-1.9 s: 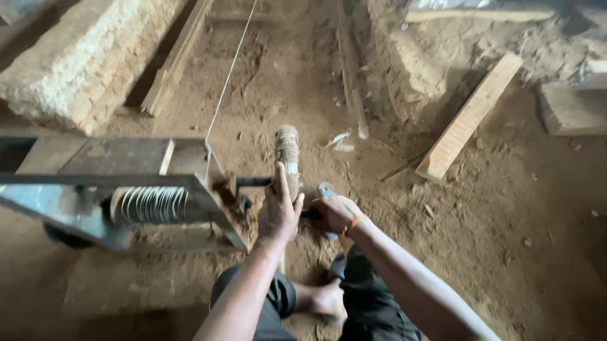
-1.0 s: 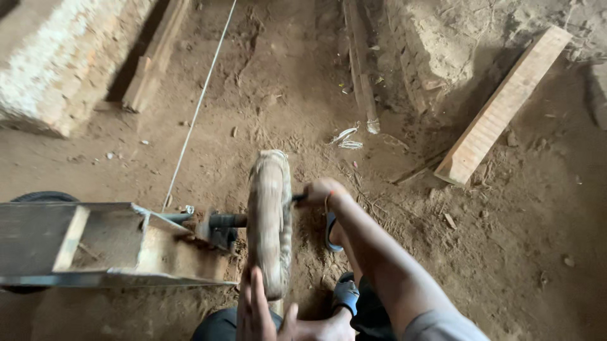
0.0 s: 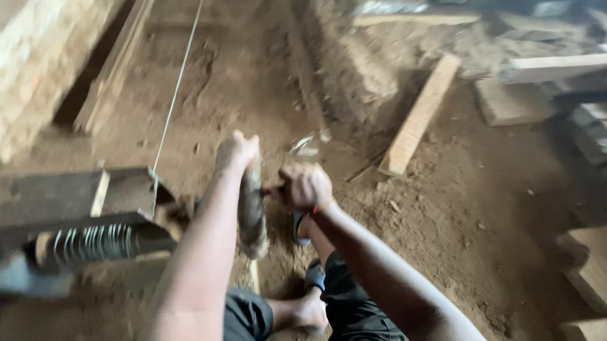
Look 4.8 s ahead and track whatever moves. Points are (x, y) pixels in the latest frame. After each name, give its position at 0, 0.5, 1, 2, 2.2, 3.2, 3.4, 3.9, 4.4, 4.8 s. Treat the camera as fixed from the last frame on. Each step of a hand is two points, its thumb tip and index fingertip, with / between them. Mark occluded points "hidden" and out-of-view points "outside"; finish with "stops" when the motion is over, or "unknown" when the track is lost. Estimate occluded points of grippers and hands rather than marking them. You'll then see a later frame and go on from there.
wrapped winch handwheel with black crank handle: (251, 199) (246, 207) (231, 211) (244, 204) (241, 202) (230, 202) (234, 207) (238, 201) (230, 212) (222, 195)
left hand: (256, 136)/(241, 132) (259, 277)/(219, 255) (257, 258)/(214, 231) (251, 172)/(230, 153) (255, 245)/(216, 220) (237, 173)/(220, 150) (244, 150)/(230, 146) (257, 254)/(220, 229) (253, 261)/(216, 229) (237, 191)/(215, 165)
right hand: (262, 190)/(285, 185) (253, 143)/(271, 144) (256, 242)/(271, 252) (259, 141)/(276, 141) (256, 136)/(270, 137) (251, 216)/(271, 217) (249, 180)/(267, 185) (253, 130)/(269, 136) (257, 243)/(268, 239) (256, 210)/(269, 208)

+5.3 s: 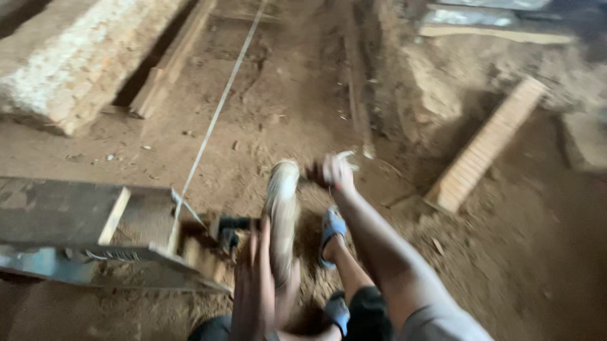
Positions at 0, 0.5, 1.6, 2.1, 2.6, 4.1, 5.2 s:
wrapped winch handwheel with black crank handle: (281, 223) (281, 193) (293, 226) (279, 194) (288, 218) (292, 216) (287, 212)
left hand: (293, 267)/(262, 231) (263, 233)/(259, 226) (210, 202)/(186, 194) (206, 165)/(188, 165) (198, 201)/(178, 199) (209, 184)/(192, 183) (206, 183)/(188, 184)
right hand: (306, 161)/(319, 167) (314, 239)/(328, 230) (329, 171)/(332, 166) (314, 232)/(314, 218) (300, 246)/(297, 240) (311, 202)/(302, 195) (301, 271)/(307, 263)

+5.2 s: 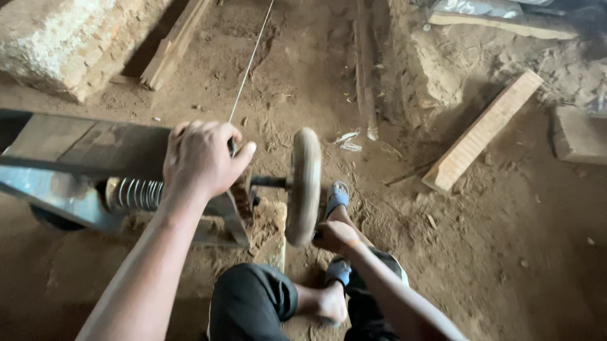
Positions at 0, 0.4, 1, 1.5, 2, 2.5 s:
wrapped winch handwheel with black crank handle: (303, 187) (307, 179) (304, 181) (309, 181) (309, 170) (311, 192)
left hand: (254, 143)/(236, 144) (256, 138)/(238, 139) (257, 138)/(240, 141) (258, 141)/(239, 139) (259, 126)/(242, 130) (257, 146)/(237, 144)
right hand: (316, 239)/(321, 232) (333, 158)/(342, 153) (321, 219)/(319, 208) (343, 144)/(350, 144) (330, 223)/(335, 216) (332, 176)/(337, 173)

